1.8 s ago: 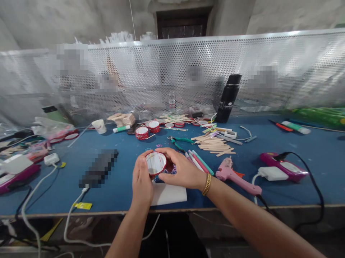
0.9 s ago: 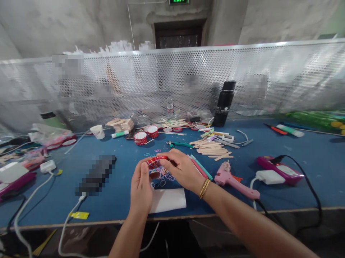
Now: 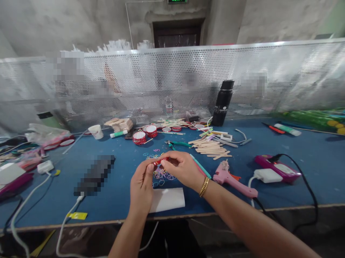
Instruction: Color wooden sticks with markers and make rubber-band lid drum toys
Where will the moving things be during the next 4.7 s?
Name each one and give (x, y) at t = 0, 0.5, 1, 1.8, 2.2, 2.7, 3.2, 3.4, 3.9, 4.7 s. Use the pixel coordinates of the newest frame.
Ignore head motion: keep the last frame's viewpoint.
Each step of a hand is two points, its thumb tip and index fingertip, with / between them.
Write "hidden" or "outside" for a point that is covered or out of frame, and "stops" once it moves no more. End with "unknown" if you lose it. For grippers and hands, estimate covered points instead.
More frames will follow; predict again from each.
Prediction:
red-rimmed white lid drum: (157, 163) (157, 163) (155, 161) (160, 162) (166, 159) (166, 161) (165, 160) (162, 163) (160, 169) (159, 172)
left hand: (152, 163)/(158, 161) (151, 163)/(158, 162) (147, 163)/(150, 156) (151, 164)/(148, 152) (165, 171)/(156, 154) (164, 171)/(157, 155) (157, 165)/(153, 154) (145, 156)/(151, 158) (145, 156)/(153, 160) (144, 157)/(150, 164)
right hand: (161, 163)/(158, 163) (162, 163)/(157, 164) (160, 166)/(152, 157) (165, 155)/(160, 154) (173, 151)/(165, 148) (174, 149)/(165, 149) (173, 149)/(165, 148) (171, 151)/(162, 150) (167, 156)/(159, 157) (165, 158)/(160, 160)

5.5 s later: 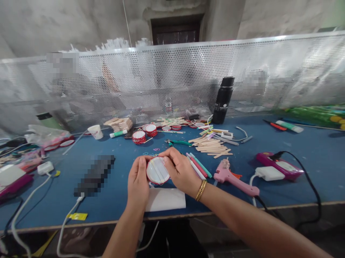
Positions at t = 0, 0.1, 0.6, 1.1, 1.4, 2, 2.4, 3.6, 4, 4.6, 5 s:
red-rimmed white lid drum: (158, 171) (158, 170) (157, 171) (158, 170) (166, 158) (165, 160) (167, 160) (156, 163) (155, 163) (152, 163) (152, 163)
left hand: (144, 156)/(153, 161) (144, 156)/(152, 162) (142, 157)/(151, 165) (141, 158)/(149, 155) (168, 171)/(155, 147) (168, 170)/(160, 149) (167, 171)/(162, 150) (148, 159)/(151, 155) (145, 159)/(149, 153) (141, 159)/(145, 153) (141, 159)/(146, 153)
right hand: (165, 157)/(160, 158) (165, 157)/(160, 158) (164, 158)/(159, 159) (166, 156)/(160, 157) (174, 146)/(167, 148) (173, 146)/(167, 150) (173, 146)/(167, 150) (166, 153)/(158, 149) (161, 164)/(157, 154) (160, 172)/(154, 155) (159, 172)/(154, 155)

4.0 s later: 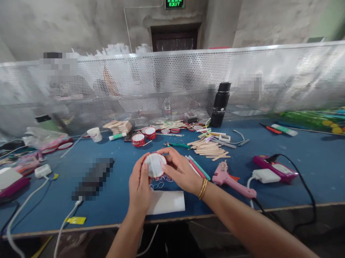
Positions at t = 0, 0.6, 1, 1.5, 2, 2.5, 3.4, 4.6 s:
red-rimmed white lid drum: (155, 166) (153, 166) (152, 165) (156, 164) (157, 171) (163, 162) (179, 157) (189, 155)
pile of colorful rubber bands: (161, 179) (161, 179) (161, 179) (161, 179) (161, 179) (161, 179) (166, 173) (166, 167)
left hand: (146, 161)/(149, 156) (141, 162)/(145, 155) (142, 162)/(146, 156) (160, 168)/(149, 154) (150, 162)/(149, 163) (129, 161)/(134, 156) (161, 178)/(163, 173) (170, 170)/(178, 167)
right hand: (161, 166)/(157, 157) (160, 175)/(155, 158) (160, 174)/(155, 157) (165, 160)/(159, 154) (162, 164)/(158, 161) (169, 156)/(167, 154) (186, 151)/(184, 152) (196, 148)/(194, 149)

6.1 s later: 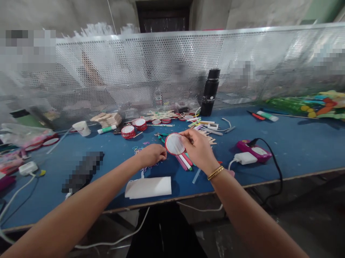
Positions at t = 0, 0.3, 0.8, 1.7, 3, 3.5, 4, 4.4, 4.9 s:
red-rimmed white lid drum: (175, 144) (173, 146) (171, 147) (163, 158) (157, 170) stops
left hand: (166, 158)/(164, 159) (154, 155)/(157, 155) (163, 160)/(162, 163) (151, 257)/(151, 247) (146, 190)/(151, 176) (151, 165)/(150, 182) (154, 170)/(156, 180) stops
right hand: (182, 138)/(179, 138) (180, 139)/(177, 139) (177, 141)/(175, 142) (169, 150)/(167, 150) (162, 160)/(162, 159) (180, 120)/(181, 116) (162, 139)/(163, 134) (155, 131)/(155, 127) (179, 137)/(179, 134)

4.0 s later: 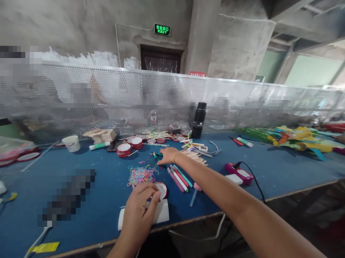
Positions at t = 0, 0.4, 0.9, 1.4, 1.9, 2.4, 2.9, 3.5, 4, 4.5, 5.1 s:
wooden craft stick: hidden hidden hidden hidden (194, 156) (163, 186) (126, 176) (138, 179) (146, 184) (146, 188) (146, 189)
left hand: (158, 191)/(159, 202) (159, 192)/(161, 202) (160, 192)/(161, 201) (160, 192)/(160, 199) (161, 191)/(161, 198) (155, 196)/(159, 182) (134, 182)/(136, 187) (145, 178)/(146, 182) (148, 186)/(150, 185) (149, 187)/(151, 188) (151, 190)/(151, 189)
right hand: (160, 159)/(161, 154) (154, 151)/(153, 147) (176, 157)/(175, 155) (190, 155)/(190, 152) (191, 159)/(190, 155) (158, 188)/(162, 195) (159, 203)/(157, 209) (181, 181)/(180, 184) (183, 180)/(183, 183) (184, 175)/(184, 178) (175, 170)/(177, 171)

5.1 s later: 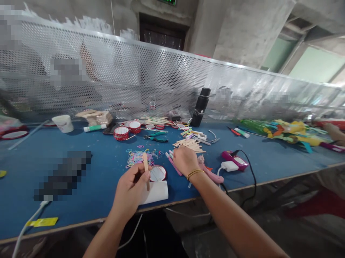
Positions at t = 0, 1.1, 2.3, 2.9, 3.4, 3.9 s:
purple marker: (174, 165) (174, 165) (174, 165) (169, 162) (179, 155) (172, 147)
right hand: (174, 154)/(175, 156) (174, 153)/(175, 156) (174, 153)/(174, 156) (171, 161)/(174, 161) (179, 155)/(181, 156) (170, 154)/(165, 152)

